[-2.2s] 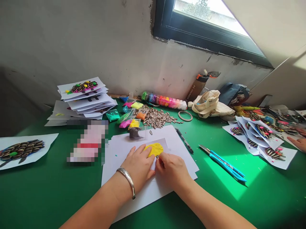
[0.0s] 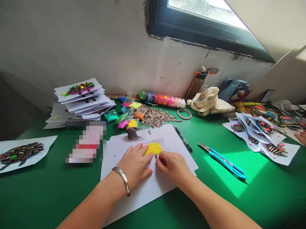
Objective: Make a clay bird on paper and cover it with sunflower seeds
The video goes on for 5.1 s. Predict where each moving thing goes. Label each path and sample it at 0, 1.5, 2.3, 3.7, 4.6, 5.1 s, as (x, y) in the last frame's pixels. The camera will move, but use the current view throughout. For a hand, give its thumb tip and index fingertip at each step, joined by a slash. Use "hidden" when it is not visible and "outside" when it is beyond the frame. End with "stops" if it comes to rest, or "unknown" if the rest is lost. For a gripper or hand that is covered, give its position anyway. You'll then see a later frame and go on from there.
striped sunflower seed: (157, 158) (162, 154) (161, 152) (159, 160) (156, 164) (158, 160)
left hand: (148, 169)/(154, 158) (154, 176)/(159, 156) (150, 172)/(152, 148) (157, 170)/(151, 148) stops
right hand: (160, 159)/(164, 166) (166, 157)/(166, 161) (166, 156)/(162, 157) (164, 159)/(161, 163) (164, 165)/(160, 169) (164, 163)/(162, 170)

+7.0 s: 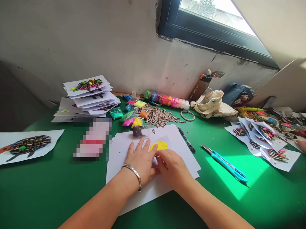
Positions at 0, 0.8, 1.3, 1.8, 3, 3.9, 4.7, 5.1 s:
right hand: (161, 157)/(156, 160) (161, 159)/(160, 166) (162, 161)/(161, 167) (163, 163)/(161, 168) (166, 170)/(159, 171) (169, 166)/(169, 173) (165, 154)/(161, 158) (168, 158)/(167, 165)

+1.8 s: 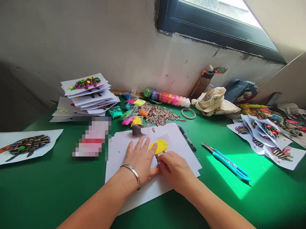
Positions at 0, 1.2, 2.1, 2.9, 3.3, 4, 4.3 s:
right hand: (163, 162)/(161, 168) (166, 169)/(159, 170) (169, 165)/(168, 172) (165, 154)/(160, 157) (168, 157)/(167, 164) (165, 158)/(166, 165) (166, 160)/(167, 168)

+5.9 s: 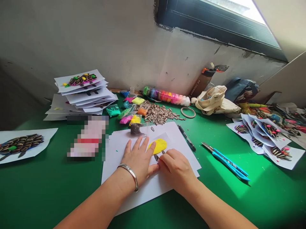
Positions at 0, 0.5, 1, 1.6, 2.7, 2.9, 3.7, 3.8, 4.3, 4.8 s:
striped sunflower seed: hidden (159, 162) (160, 161) (156, 159) (155, 156) (156, 156) (157, 155) (158, 154) (172, 144) (183, 135)
right hand: (163, 157)/(166, 166) (165, 160)/(167, 169) (165, 160)/(166, 169) (161, 159)/(163, 167) (161, 156)/(162, 163) (161, 156)/(163, 164) (163, 155)/(163, 162) (164, 155)/(163, 162) (163, 158)/(165, 165) (185, 137)/(185, 142)

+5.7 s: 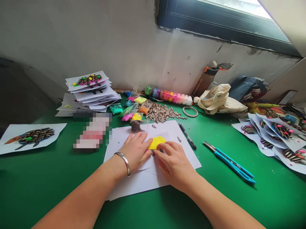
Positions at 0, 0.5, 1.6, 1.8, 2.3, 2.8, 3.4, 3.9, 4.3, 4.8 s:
striped sunflower seed: (179, 139) (179, 139) (179, 139) (179, 139) hidden hidden (172, 140) (164, 153) stops
left hand: (150, 150)/(154, 140) (152, 155)/(153, 140) (152, 159)/(153, 140) (152, 159)/(153, 140) (152, 160)/(152, 140) (153, 158)/(153, 139) (154, 153)/(156, 144) (155, 160)/(157, 148) stops
right hand: (161, 159)/(155, 155) (162, 160)/(153, 152) (160, 162)/(150, 157) (163, 159)/(152, 153) (178, 142)/(174, 137) (182, 140)/(177, 141) (175, 143)/(172, 144) (169, 153)/(165, 157) stops

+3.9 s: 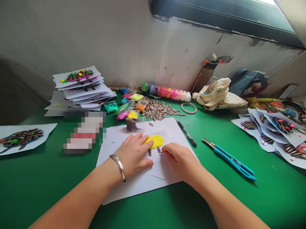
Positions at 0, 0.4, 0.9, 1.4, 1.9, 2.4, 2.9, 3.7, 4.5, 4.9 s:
striped sunflower seed: (161, 152) (161, 152) (162, 151) (162, 152) (162, 152) (160, 152) (161, 152) (167, 144) hidden hidden
right hand: (167, 152)/(163, 156) (167, 153)/(164, 159) (168, 151)/(165, 157) (168, 153)/(165, 158) (168, 153)/(165, 158) (166, 153)/(166, 159) (166, 153)/(165, 158) (172, 145)/(168, 147) (171, 154)/(157, 154) (169, 154)/(158, 155)

